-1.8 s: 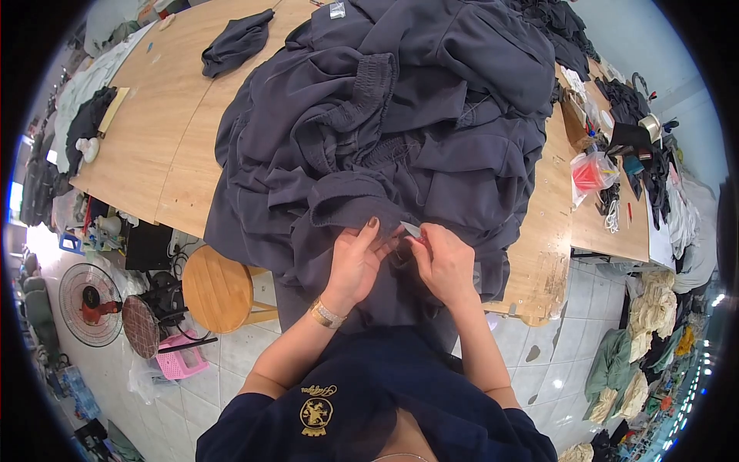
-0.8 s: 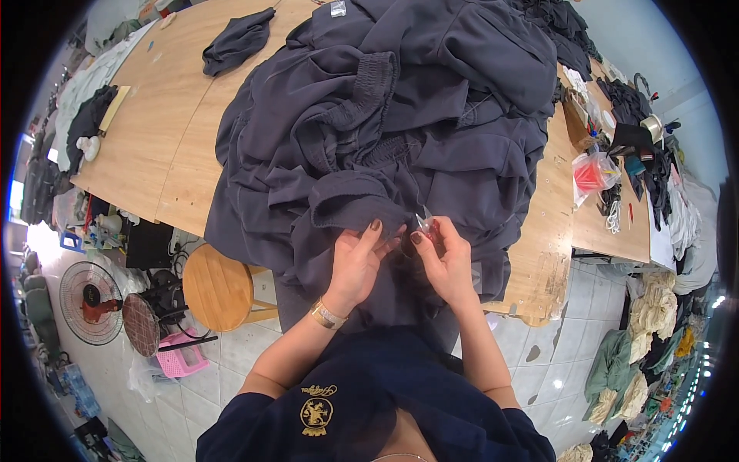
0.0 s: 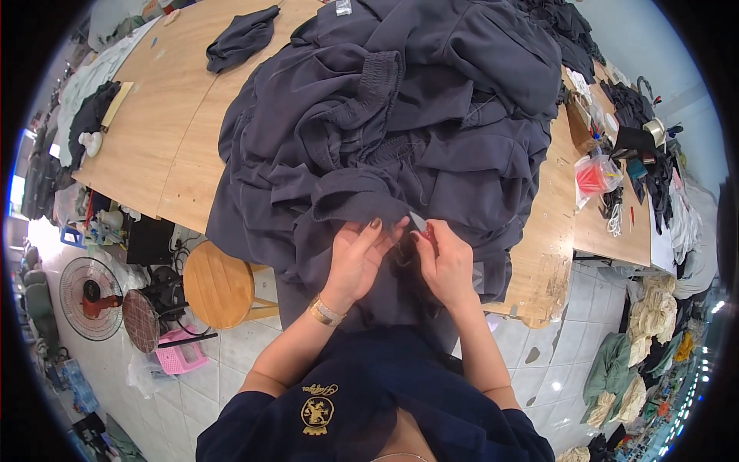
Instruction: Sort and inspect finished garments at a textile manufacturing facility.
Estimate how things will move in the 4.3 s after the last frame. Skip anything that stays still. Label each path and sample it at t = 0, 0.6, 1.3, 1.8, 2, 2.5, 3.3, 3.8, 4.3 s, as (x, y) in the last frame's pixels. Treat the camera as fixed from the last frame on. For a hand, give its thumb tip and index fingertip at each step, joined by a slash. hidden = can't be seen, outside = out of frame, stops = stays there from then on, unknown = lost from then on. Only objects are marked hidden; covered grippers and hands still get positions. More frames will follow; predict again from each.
red-handled thread snips: (423, 226) (406, 233) (405, 230) (413, 235) (402, 247) (378, 267) (434, 214) (397, 262) (396, 245)
left hand: (375, 219)/(386, 208) (370, 219)/(387, 214) (375, 220)/(387, 214) (382, 222)/(390, 210) (381, 224)/(389, 212) (375, 220)/(388, 216) (388, 237)/(364, 206) (385, 248)/(388, 234) (355, 227)/(362, 221)
right hand: (415, 236)/(426, 225) (408, 242)/(416, 228) (408, 241)/(416, 226) (394, 242)/(413, 237) (394, 249)/(400, 242) (382, 264)/(384, 251) (410, 218)/(409, 227) (394, 255)/(401, 241) (391, 254)/(401, 238)

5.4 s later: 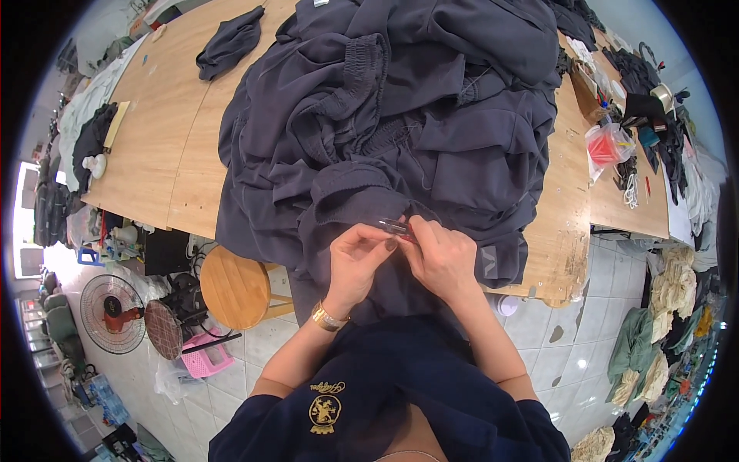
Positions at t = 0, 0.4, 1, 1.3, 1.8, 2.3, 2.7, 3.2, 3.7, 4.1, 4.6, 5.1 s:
red-handled thread snips: (402, 229) (420, 218) (429, 226) (416, 232) (429, 229) (469, 210) (449, 215) (430, 222) (423, 227) (441, 215) (429, 217) (423, 221)
left hand: (390, 245)/(387, 237) (389, 244)/(385, 238) (380, 239)/(375, 226) (391, 234)/(378, 196) (398, 234)/(380, 195) (392, 225)/(392, 194) (399, 226)/(397, 201) (386, 218)/(385, 197) (401, 232)/(391, 203) (398, 233)/(379, 196) (397, 234)/(378, 197) (395, 230)/(373, 194)
right hand: (402, 238)/(414, 223) (411, 227)/(425, 216) (412, 231)/(420, 224) (411, 235)/(418, 221) (418, 234)/(425, 226) (441, 225)/(439, 231) (422, 231)/(425, 233) (426, 229)/(436, 223) (418, 232)/(422, 215) (424, 227)/(423, 230) (418, 224)/(422, 227) (404, 225)/(412, 221)

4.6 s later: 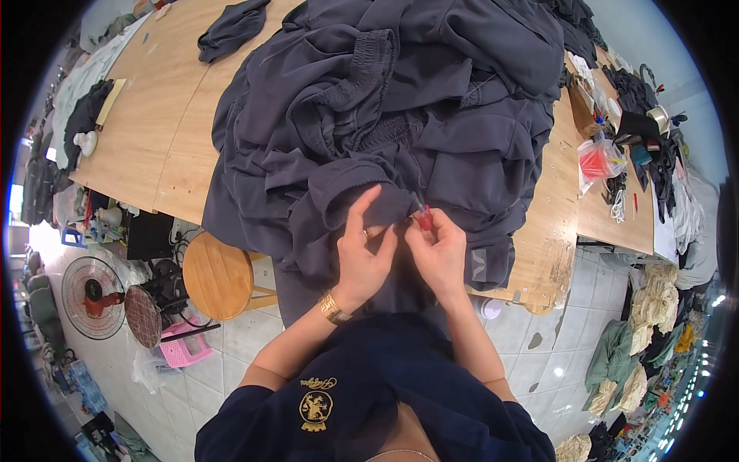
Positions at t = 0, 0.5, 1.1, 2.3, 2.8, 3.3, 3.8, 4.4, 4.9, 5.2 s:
left hand: (390, 230)/(374, 192) (388, 226)/(369, 188) (389, 224)/(389, 200) stops
right hand: (412, 222)/(415, 225) (398, 222)/(406, 219) (410, 213)/(409, 220) (404, 233)/(424, 224) (405, 235)/(424, 224) (402, 235)/(422, 224) (413, 227)/(429, 218) (401, 234)/(422, 225) stops

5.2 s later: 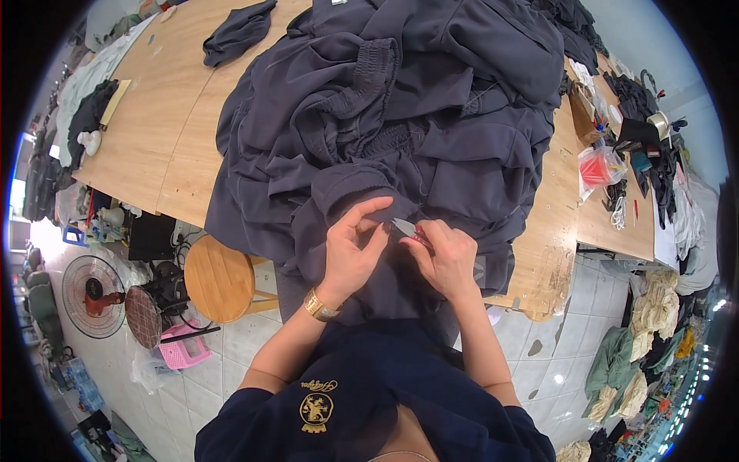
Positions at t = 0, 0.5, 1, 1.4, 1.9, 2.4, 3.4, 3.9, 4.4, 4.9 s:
red-handled thread snips: (411, 231) (410, 231) (418, 229) (412, 228) (415, 219) (427, 217) (427, 230) (415, 233) (430, 220) (429, 217)
left hand: (386, 229)/(388, 201) (386, 229)/(387, 201) (386, 228)/(386, 200) (386, 227)/(386, 199) (391, 231)/(389, 201) (395, 237)/(386, 198) (386, 223)/(375, 187) (385, 225)/(374, 188) (384, 222)/(372, 185) (387, 225)/(374, 192)
right hand: (401, 242)/(420, 233) (400, 242)/(419, 233) (405, 238)/(423, 231) (401, 236)/(419, 229) (401, 220)/(410, 223) (411, 226)/(411, 228) (412, 236)/(427, 229) (403, 241)/(420, 237) (418, 228)/(432, 226) (413, 219)/(424, 214)

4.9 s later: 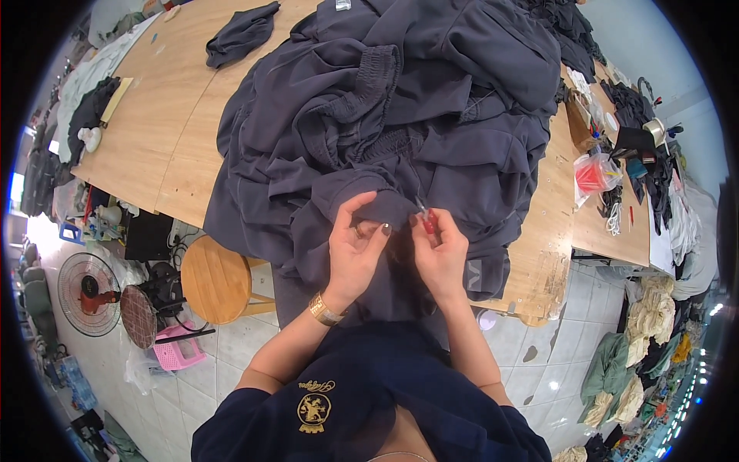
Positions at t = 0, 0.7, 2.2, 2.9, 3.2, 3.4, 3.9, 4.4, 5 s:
red-handled thread snips: (427, 221) (411, 233) (414, 232) (416, 238) (411, 235) (416, 234) (414, 236) (436, 236) (446, 233)
left hand: (386, 228)/(373, 195) (378, 223)/(366, 193) (384, 229)/(367, 194) (379, 221)/(378, 200) (381, 224)/(379, 202) (385, 225)/(382, 202) (387, 231)/(385, 205) (387, 235)/(390, 211) (410, 248)/(401, 205)
right hand: (411, 222)/(422, 218) (401, 239)/(418, 233) (402, 240)/(420, 235) (405, 245)/(422, 239) (402, 243)/(417, 236) (401, 242)/(420, 238) (405, 243)/(420, 238) (415, 233)/(422, 226) (429, 235)/(431, 233)

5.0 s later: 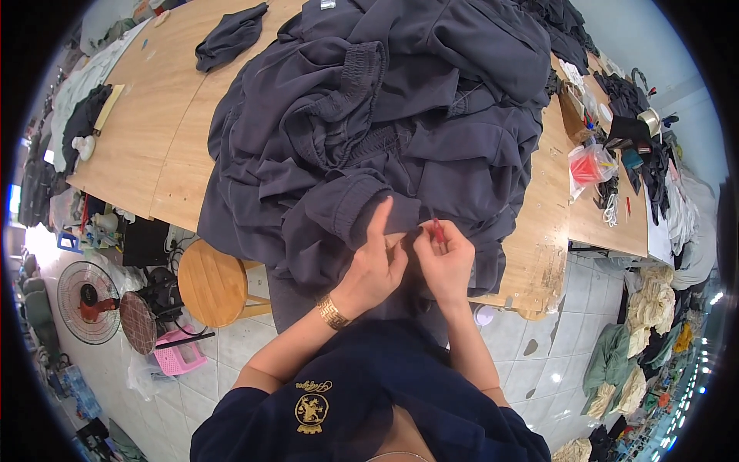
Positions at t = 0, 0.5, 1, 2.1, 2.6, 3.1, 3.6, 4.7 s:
red-handled thread snips: (438, 229) (434, 224) (408, 233) (414, 228) (404, 231) (410, 226) (394, 237) (413, 240)
left hand: (401, 246)/(390, 202) (383, 221)/(352, 184) (376, 220)/(348, 185) (376, 223)/(349, 184) (371, 222)/(348, 185) (368, 219)/(348, 184) (374, 226)/(350, 188) (371, 213)/(360, 188)
right hand: (421, 231)/(422, 230) (423, 229)/(424, 231) (397, 242)/(415, 236) (402, 236)/(422, 238) (393, 240)/(411, 237) (398, 234)/(416, 234) (406, 235)/(398, 217) (399, 244)/(411, 231)

